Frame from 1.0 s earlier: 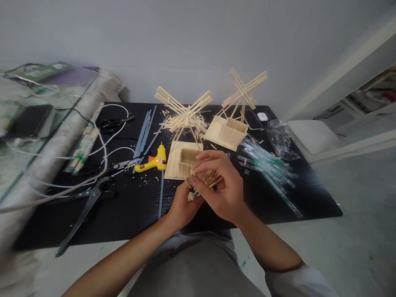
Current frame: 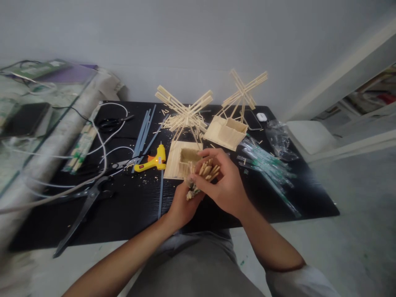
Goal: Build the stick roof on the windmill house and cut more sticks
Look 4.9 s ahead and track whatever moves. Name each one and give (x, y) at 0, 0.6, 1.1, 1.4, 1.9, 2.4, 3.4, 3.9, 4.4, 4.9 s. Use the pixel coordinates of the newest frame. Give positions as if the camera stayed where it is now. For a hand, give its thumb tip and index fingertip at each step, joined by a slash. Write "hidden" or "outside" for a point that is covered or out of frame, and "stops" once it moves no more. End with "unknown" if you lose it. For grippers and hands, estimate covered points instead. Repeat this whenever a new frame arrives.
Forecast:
bundle of wooden chopsticks: (203, 177) (205, 177) (201, 181) (203, 176) (204, 177) (206, 177) (206, 192) (210, 194) (211, 199) (201, 192)
right hand: (193, 177)/(199, 156) (190, 182)/(193, 170) (196, 173)/(191, 171) (189, 174)/(190, 167) (191, 179)/(193, 173) (189, 179)/(191, 177) (195, 248)/(195, 199) (179, 201)/(197, 208) (181, 202)/(198, 209) (179, 199)/(192, 204)

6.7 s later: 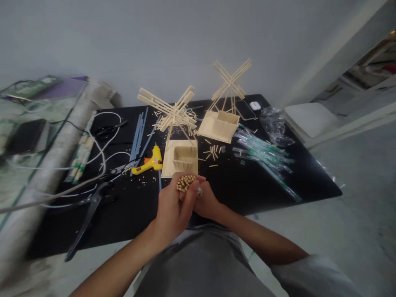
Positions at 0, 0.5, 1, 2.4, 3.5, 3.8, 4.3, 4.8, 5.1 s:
bundle of wooden chopsticks: (186, 183) (188, 181) (174, 185) (166, 183) (156, 185) (155, 188) (158, 191) (165, 200) (151, 202)
bunch of clear green-printed plastic wrappers: hidden hidden hidden (179, 188) (179, 185) (180, 188) (177, 197) (192, 186) (195, 184)
left hand: (195, 183)/(200, 176) (199, 183)/(198, 168) (197, 180)/(195, 191) (124, 151)/(137, 165) (120, 170)/(151, 172) (118, 170)/(148, 177) (115, 163)/(136, 171) (186, 197)/(185, 178) (155, 191)/(183, 197)
right hand: (176, 196)/(188, 198) (180, 196)/(184, 197) (176, 198)/(177, 193) (180, 203)/(189, 206) (196, 186)/(196, 196) (194, 191)/(199, 202) (183, 221)/(202, 216) (198, 186)/(199, 194) (201, 184)/(201, 188)

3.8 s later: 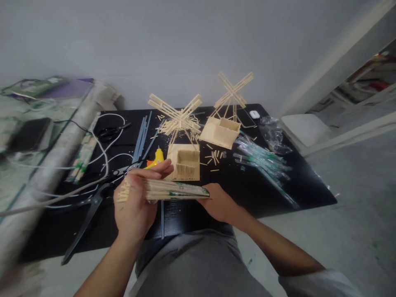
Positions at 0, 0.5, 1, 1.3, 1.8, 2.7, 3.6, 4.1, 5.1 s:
bundle of wooden chopsticks: (161, 190) (165, 193) (169, 203) (156, 204) (159, 192) (167, 190) (160, 189) (151, 188) (143, 179)
bunch of clear green-printed plastic wrappers: (184, 191) (183, 199) (196, 190) (198, 188) (185, 193) (187, 197) (188, 198) (191, 203) (197, 196)
left hand: (131, 171)/(157, 178) (129, 164)/(146, 173) (194, 199)/(193, 181) (166, 191)/(190, 199) (125, 168)/(149, 189) (133, 157)/(149, 177) (113, 161)/(128, 176) (105, 155)/(112, 178) (90, 147)/(97, 171)
right hand: (196, 195)/(201, 206) (187, 224)/(206, 220) (199, 191)/(200, 198) (203, 188)/(202, 192) (202, 195)/(203, 206) (200, 205)/(207, 214) (202, 207)/(210, 214) (202, 210)/(213, 218) (205, 217)/(206, 196)

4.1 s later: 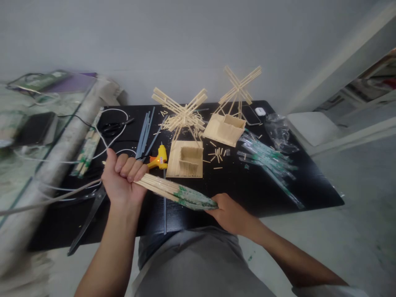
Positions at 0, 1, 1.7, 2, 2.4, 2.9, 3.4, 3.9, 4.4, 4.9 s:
bundle of wooden chopsticks: (155, 184) (146, 175) (149, 171) (126, 164) (148, 173) (177, 168) (177, 169) (166, 168) (161, 171) (162, 171)
bunch of clear green-printed plastic wrappers: (194, 200) (200, 193) (197, 188) (207, 186) (220, 176) (217, 176) (214, 180) (211, 179) stops
left hand: (109, 150)/(115, 173) (93, 141)/(101, 166) (98, 136)/(106, 162) (65, 129)/(79, 156) (117, 129)/(135, 147) (203, 159)/(199, 156) (199, 157)/(196, 163) (188, 154)/(185, 159) (180, 153)/(178, 160) (183, 155)/(180, 165)
right hand: (205, 207)/(216, 216) (208, 214)/(209, 194) (206, 194)/(206, 200) (215, 193)/(217, 203) (211, 191)/(228, 203) (203, 185)/(216, 197) (203, 190)/(217, 205) (205, 192)/(215, 206) stops

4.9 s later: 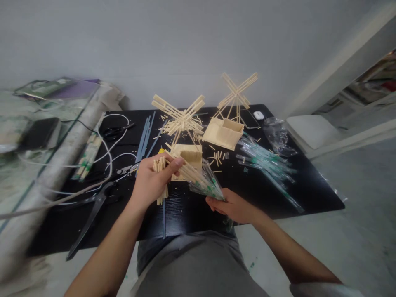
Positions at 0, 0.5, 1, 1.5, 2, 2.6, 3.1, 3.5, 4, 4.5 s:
bundle of wooden chopsticks: (160, 175) (158, 174) (157, 173) (155, 172) (156, 172) (158, 177) (165, 181) (167, 180) (168, 180) (161, 177)
left hand: (181, 158)/(178, 168) (179, 158)/(177, 166) (181, 162)/(174, 164) (179, 162)/(172, 166) (178, 161)/(172, 166) (183, 164)/(175, 163) (188, 163)/(177, 173) (191, 169)/(182, 173) (192, 171)/(180, 182) (179, 160)/(174, 164)
right hand: (202, 198)/(214, 211) (207, 198)/(218, 210) (208, 197)/(219, 208) (208, 197)/(220, 209) (211, 200)/(221, 209) (208, 199)/(218, 210) (205, 200)/(214, 213) (202, 201)/(213, 213) (202, 202)/(212, 213) (200, 206)/(213, 217)

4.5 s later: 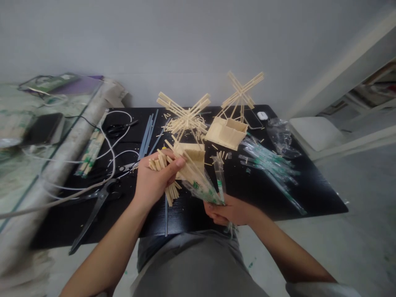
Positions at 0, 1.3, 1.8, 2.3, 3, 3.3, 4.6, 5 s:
bundle of wooden chopsticks: (165, 175) (158, 163) (154, 162) (174, 168) (177, 171) (175, 172) (179, 198) (187, 195)
bunch of clear green-printed plastic wrappers: (209, 188) (208, 190) (242, 175) (265, 140) (258, 147) (257, 147) (265, 150) (265, 150)
left hand: (184, 158)/(178, 162) (167, 143)/(156, 148) (157, 141)/(148, 145) (184, 161)/(179, 161) (184, 165)/(183, 158) (181, 163)/(182, 159) (201, 197)/(192, 197) (213, 204)/(199, 199)
right hand: (203, 205)/(215, 216) (206, 207)/(217, 219) (238, 187)/(245, 199) (258, 147)/(278, 135) (262, 145)/(265, 135) (263, 141)/(266, 131) (168, 205)/(173, 202) unknown

